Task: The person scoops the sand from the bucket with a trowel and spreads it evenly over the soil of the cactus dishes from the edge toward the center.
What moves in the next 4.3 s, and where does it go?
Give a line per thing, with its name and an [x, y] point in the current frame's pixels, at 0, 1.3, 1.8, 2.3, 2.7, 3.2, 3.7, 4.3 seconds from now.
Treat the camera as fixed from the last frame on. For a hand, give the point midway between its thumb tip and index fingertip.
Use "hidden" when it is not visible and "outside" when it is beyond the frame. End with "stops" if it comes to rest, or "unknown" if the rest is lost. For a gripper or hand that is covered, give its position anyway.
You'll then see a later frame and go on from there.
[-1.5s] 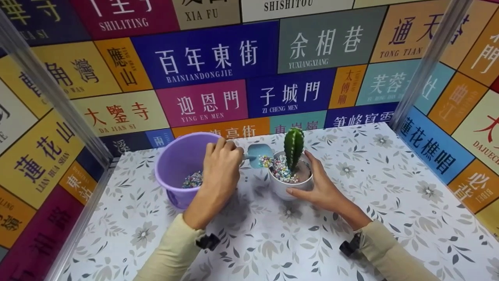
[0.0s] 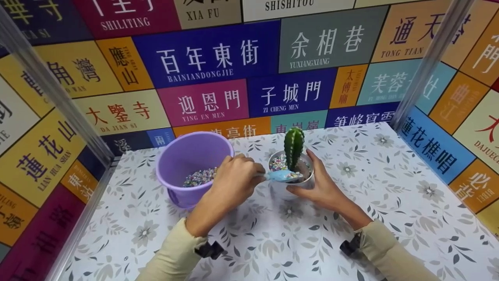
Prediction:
light blue trowel: [277, 176] [266, 166] [267, 165] [265, 165] [251, 157] [226, 153] [207, 153] [203, 158]
left hand: [270, 173] [255, 158] [256, 156] [252, 156] [236, 155] [212, 155] [194, 156] [190, 159]

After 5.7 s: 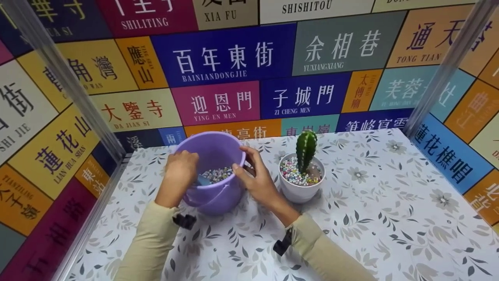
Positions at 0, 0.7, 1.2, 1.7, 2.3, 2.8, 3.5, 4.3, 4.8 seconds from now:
light blue trowel: [200, 180] [205, 179] [210, 175] [214, 174] [217, 170] [218, 169] [217, 164] [215, 162] [221, 159]
left hand: [197, 169] [203, 175] [208, 171] [207, 169] [207, 166] [207, 165] [204, 163] [200, 163] [206, 161]
right hand: [242, 153] [242, 153] [242, 153] [242, 153] [242, 153] [242, 153] [244, 153] [265, 172] [307, 170]

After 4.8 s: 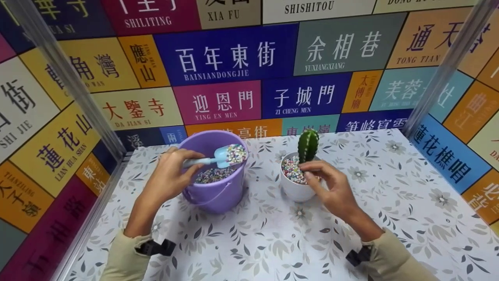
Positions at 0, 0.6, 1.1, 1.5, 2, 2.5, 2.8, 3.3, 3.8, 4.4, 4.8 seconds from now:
light blue trowel: [223, 157] [246, 158] [263, 161] [276, 165] [279, 168] [275, 166] [273, 167] [271, 167] [269, 169] [274, 165] [277, 164]
left hand: [209, 159] [233, 159] [251, 161] [264, 164] [269, 165] [264, 164] [262, 164] [260, 164] [254, 167] [261, 164] [264, 163]
right hand: [309, 168] [324, 157] [318, 162] [318, 163] [317, 166] stops

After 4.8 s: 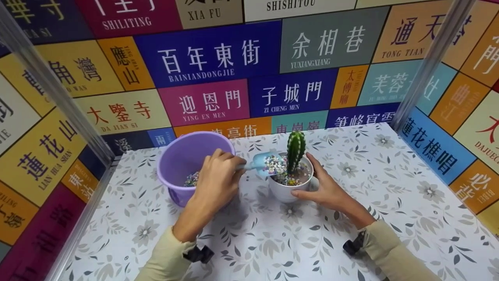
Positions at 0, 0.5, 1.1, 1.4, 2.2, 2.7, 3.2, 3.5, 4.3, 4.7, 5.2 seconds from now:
light blue trowel: [264, 164] [265, 167] [262, 167] [261, 167] [265, 171] [261, 168] [262, 169] [262, 173] [273, 183] [273, 182] [266, 175]
left hand: [250, 163] [251, 166] [247, 164] [247, 164] [250, 165] [246, 162] [247, 164] [247, 168] [264, 180] [263, 178] [253, 168]

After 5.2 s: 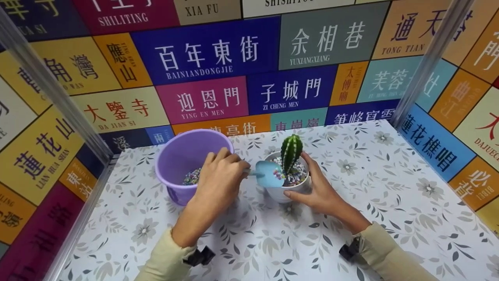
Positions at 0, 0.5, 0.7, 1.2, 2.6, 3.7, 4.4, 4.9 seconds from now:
light blue trowel: [265, 173] [259, 166] [258, 163] [248, 154] [197, 157] [193, 176] [196, 175] [199, 173]
left hand: [252, 166] [247, 156] [244, 154] [233, 154] [183, 156] [189, 168] [190, 167] [196, 168]

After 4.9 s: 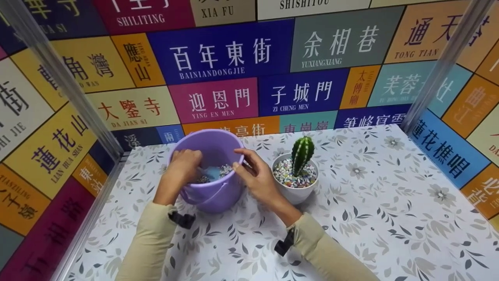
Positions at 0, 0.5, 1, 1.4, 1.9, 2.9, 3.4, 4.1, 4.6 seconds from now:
light blue trowel: [210, 173] [216, 169] [219, 160] [216, 158] [216, 155] [225, 154] [246, 160] [261, 160] [262, 161]
left hand: [207, 167] [205, 163] [203, 159] [201, 158] [200, 156] [209, 158] [230, 164] [248, 159] [248, 156]
right hand: [240, 155] [240, 155] [241, 153] [245, 151] [251, 164] [315, 175] [319, 161] [312, 168] [312, 168]

